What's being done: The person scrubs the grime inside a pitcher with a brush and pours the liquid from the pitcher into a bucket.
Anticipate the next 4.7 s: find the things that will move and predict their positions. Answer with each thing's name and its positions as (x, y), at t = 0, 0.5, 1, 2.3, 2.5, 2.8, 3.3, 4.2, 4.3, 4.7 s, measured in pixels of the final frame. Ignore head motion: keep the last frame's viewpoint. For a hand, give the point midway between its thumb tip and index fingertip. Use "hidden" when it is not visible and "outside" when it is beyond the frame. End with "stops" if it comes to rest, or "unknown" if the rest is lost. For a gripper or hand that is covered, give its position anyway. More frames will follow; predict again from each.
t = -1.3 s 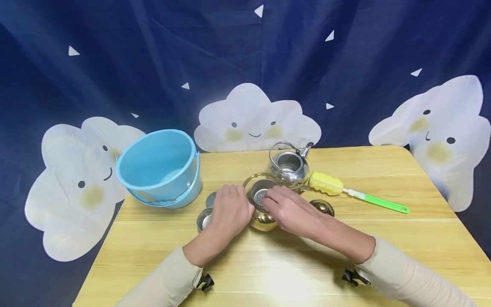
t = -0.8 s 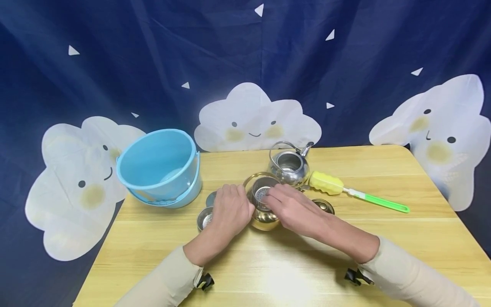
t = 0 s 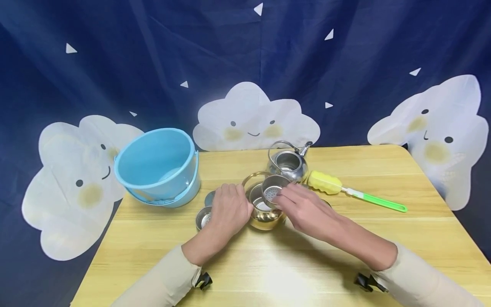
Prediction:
gold-rimmed tea strainer: (274, 190) (287, 188) (299, 190) (302, 214) (302, 215) (300, 216) (298, 219) stops
right hand: (276, 205) (287, 202) (297, 205) (301, 227) (300, 228) (298, 231) stops

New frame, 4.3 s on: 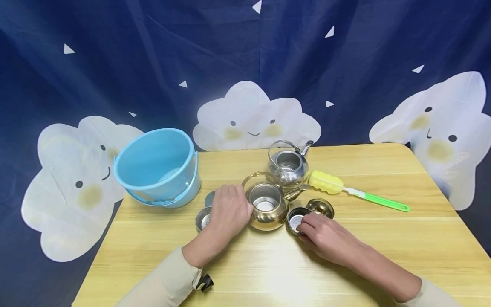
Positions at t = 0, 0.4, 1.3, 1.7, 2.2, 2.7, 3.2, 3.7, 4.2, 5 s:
yellow sponge brush with green handle: (355, 193) (355, 193) (355, 193) (355, 193) (354, 193) (355, 193) (355, 193) (356, 190) (360, 187) (362, 182)
right hand: (299, 235) (300, 234) (342, 200) (346, 198) (357, 197) (361, 197) (362, 195) (362, 194) (368, 190) (368, 183)

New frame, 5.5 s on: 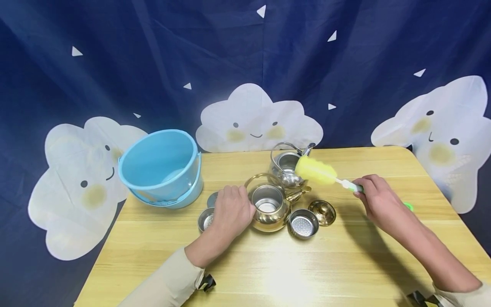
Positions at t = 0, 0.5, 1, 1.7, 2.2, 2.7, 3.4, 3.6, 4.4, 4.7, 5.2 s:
yellow sponge brush with green handle: (351, 186) (341, 188) (330, 190) (313, 198) (306, 197) (296, 189) (298, 188) (300, 189) (298, 203) (294, 206) (284, 206)
right hand: (355, 186) (348, 190) (336, 191) (323, 196) (320, 201) (308, 190) (297, 195) (301, 195) (298, 206) (296, 205) (297, 209)

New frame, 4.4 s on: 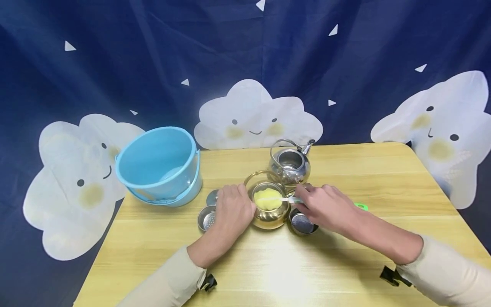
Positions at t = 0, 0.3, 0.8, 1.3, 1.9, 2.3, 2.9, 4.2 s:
yellow sponge brush with green handle: (298, 200) (295, 204) (285, 204) (295, 212) (290, 216) (287, 217) (280, 208) (293, 164)
right hand: (299, 203) (296, 203) (297, 207) (289, 218) (289, 226) (290, 228) (283, 212) (284, 163)

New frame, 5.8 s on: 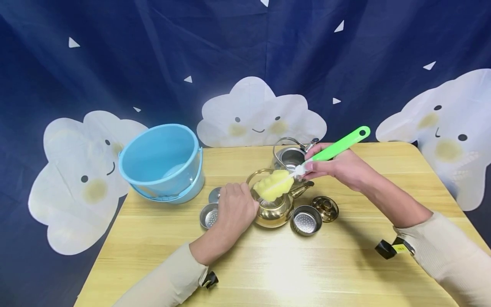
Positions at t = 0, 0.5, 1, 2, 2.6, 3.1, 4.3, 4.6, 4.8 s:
yellow sponge brush with green handle: (308, 166) (325, 163) (356, 161) (370, 170) (356, 183) (353, 187) (344, 201) stops
right hand: (304, 166) (323, 164) (354, 162) (368, 171) (354, 186) (354, 189) (349, 203) (348, 199) (340, 197)

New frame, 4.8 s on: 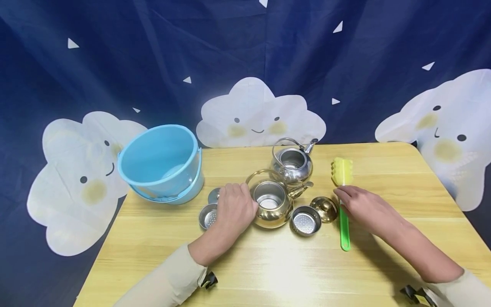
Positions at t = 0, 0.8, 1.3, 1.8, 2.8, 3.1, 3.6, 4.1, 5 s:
gold metal teapot: (272, 203) (271, 203) (271, 203) (271, 203) (271, 203) (269, 199) (261, 186) (245, 162) (210, 116)
left hand: (244, 199) (243, 199) (243, 199) (244, 199) (248, 197) (247, 194) (238, 182) (221, 161) (185, 115)
right hand: (339, 197) (306, 186) (302, 191) (302, 194) (298, 197) (298, 194) (292, 183) (279, 160) (245, 113)

